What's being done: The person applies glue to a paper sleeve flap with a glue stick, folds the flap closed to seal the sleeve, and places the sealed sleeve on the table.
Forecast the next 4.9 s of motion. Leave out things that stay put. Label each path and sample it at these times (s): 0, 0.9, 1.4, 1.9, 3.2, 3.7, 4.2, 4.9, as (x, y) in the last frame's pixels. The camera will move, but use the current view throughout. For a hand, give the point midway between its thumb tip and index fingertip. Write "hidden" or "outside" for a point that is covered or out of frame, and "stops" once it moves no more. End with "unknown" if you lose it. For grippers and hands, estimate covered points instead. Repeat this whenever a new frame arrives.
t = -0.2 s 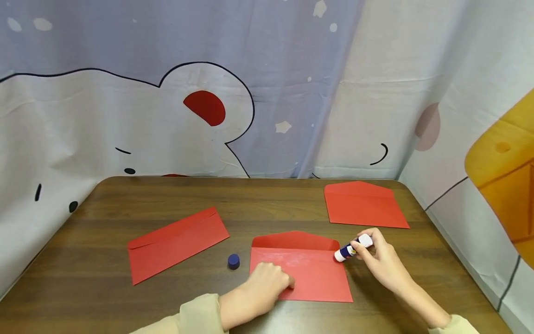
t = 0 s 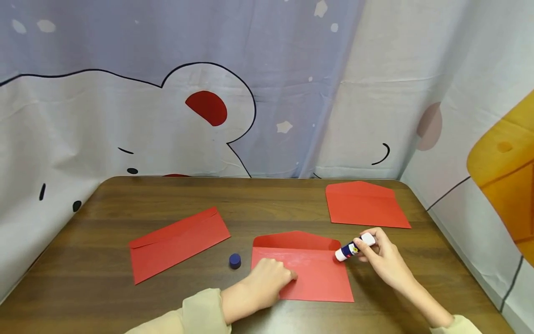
blue and white glue stick: (355, 248) (358, 252) (358, 254) (357, 255) (374, 267) (380, 271) (380, 275) (378, 278)
left hand: (284, 282) (295, 250) (295, 252) (296, 258) (299, 275) (299, 275) (294, 271) (293, 271)
right hand: (356, 237) (361, 241) (363, 244) (361, 246) (380, 258) (389, 265) (389, 269) (388, 271)

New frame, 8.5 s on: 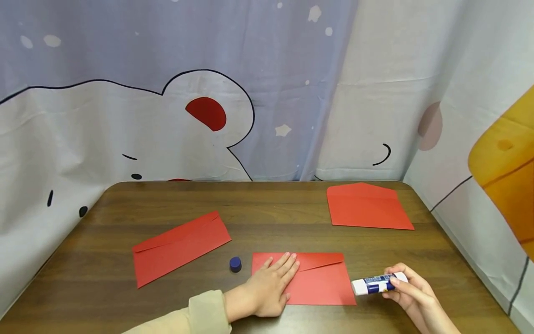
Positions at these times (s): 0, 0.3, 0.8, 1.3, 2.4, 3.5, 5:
left hand: (296, 277) (296, 277) (301, 281) (310, 279) (320, 276) (329, 276) (344, 279)

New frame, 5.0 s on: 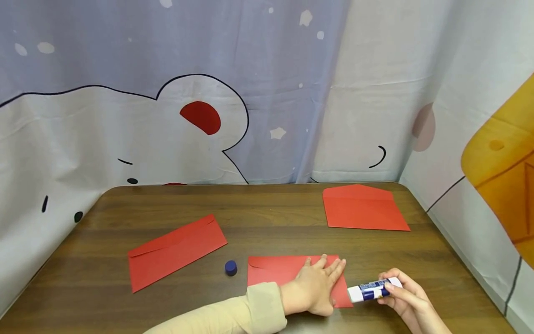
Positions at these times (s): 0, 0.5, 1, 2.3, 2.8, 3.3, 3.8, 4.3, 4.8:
left hand: (340, 281) (337, 279) (334, 280) (296, 275) (279, 279) (277, 275) (276, 276) (275, 277) (256, 274)

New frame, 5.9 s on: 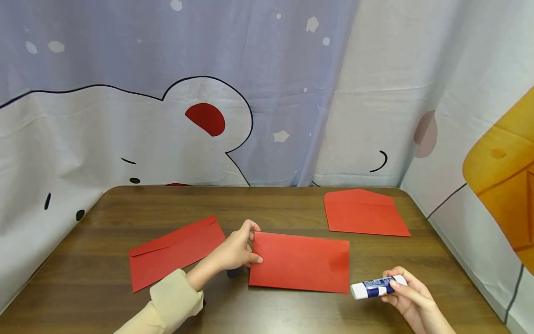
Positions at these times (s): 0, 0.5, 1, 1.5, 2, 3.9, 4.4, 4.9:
blue and white glue stick: (378, 287) (378, 286) (378, 287) (377, 286) (372, 284) (379, 284) (377, 281) (378, 273)
red paper envelope: (300, 263) (297, 252) (262, 225) (216, 222) (187, 237) hidden (168, 249) (168, 249)
left hand: (261, 245) (259, 236) (221, 213) (172, 210) (146, 229) unknown
right hand: (389, 278) (389, 278) (388, 277) (387, 276) (383, 275) (390, 275) (388, 270) (390, 264)

